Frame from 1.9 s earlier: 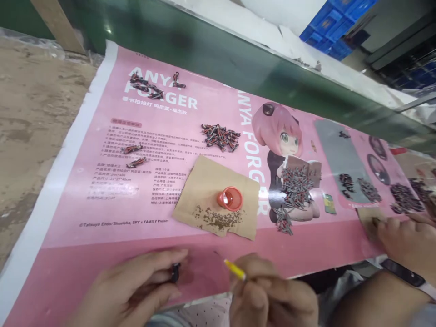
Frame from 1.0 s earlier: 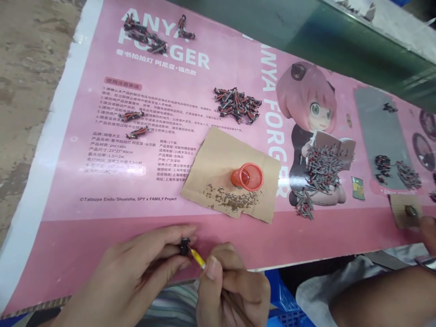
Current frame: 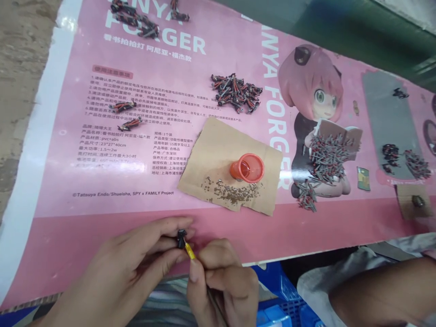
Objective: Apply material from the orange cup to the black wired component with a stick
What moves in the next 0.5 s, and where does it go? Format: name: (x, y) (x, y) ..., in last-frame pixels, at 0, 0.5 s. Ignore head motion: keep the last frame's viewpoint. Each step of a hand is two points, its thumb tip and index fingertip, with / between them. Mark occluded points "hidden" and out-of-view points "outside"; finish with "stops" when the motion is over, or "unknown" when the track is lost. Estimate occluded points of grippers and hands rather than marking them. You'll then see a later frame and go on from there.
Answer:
wooden stick with yellow tip: (191, 253) (250, 297)
right hand: (202, 257)/(211, 297) (231, 278)/(221, 282)

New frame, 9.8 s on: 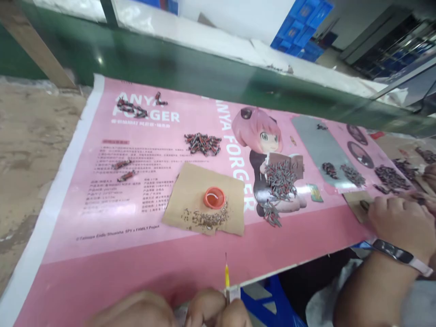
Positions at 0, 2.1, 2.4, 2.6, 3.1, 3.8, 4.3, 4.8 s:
wooden stick with yellow tip: (228, 283) (287, 203) (285, 200) (288, 202) (190, 274) (177, 275) stops
small black and red component: (127, 176) hidden hidden hidden (166, 266) stops
right hand: (281, 235)/(312, 251) (227, 196)/(219, 201) (227, 195)/(219, 201) (227, 194)/(219, 203) (216, 266)/(213, 300) (190, 269)/(192, 307) (183, 273)/(182, 313) (181, 271)/(182, 317)

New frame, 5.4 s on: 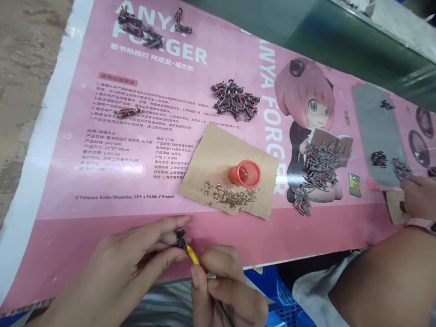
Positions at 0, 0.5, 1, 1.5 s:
wooden stick with yellow tip: (194, 257) outside (425, 224) (379, 296)
left hand: (181, 248)/(193, 227) (178, 246)/(185, 222) unknown
right hand: (201, 265)/(199, 302) (290, 171)/(279, 191) (271, 167)/(265, 193) (314, 244)/(293, 252)

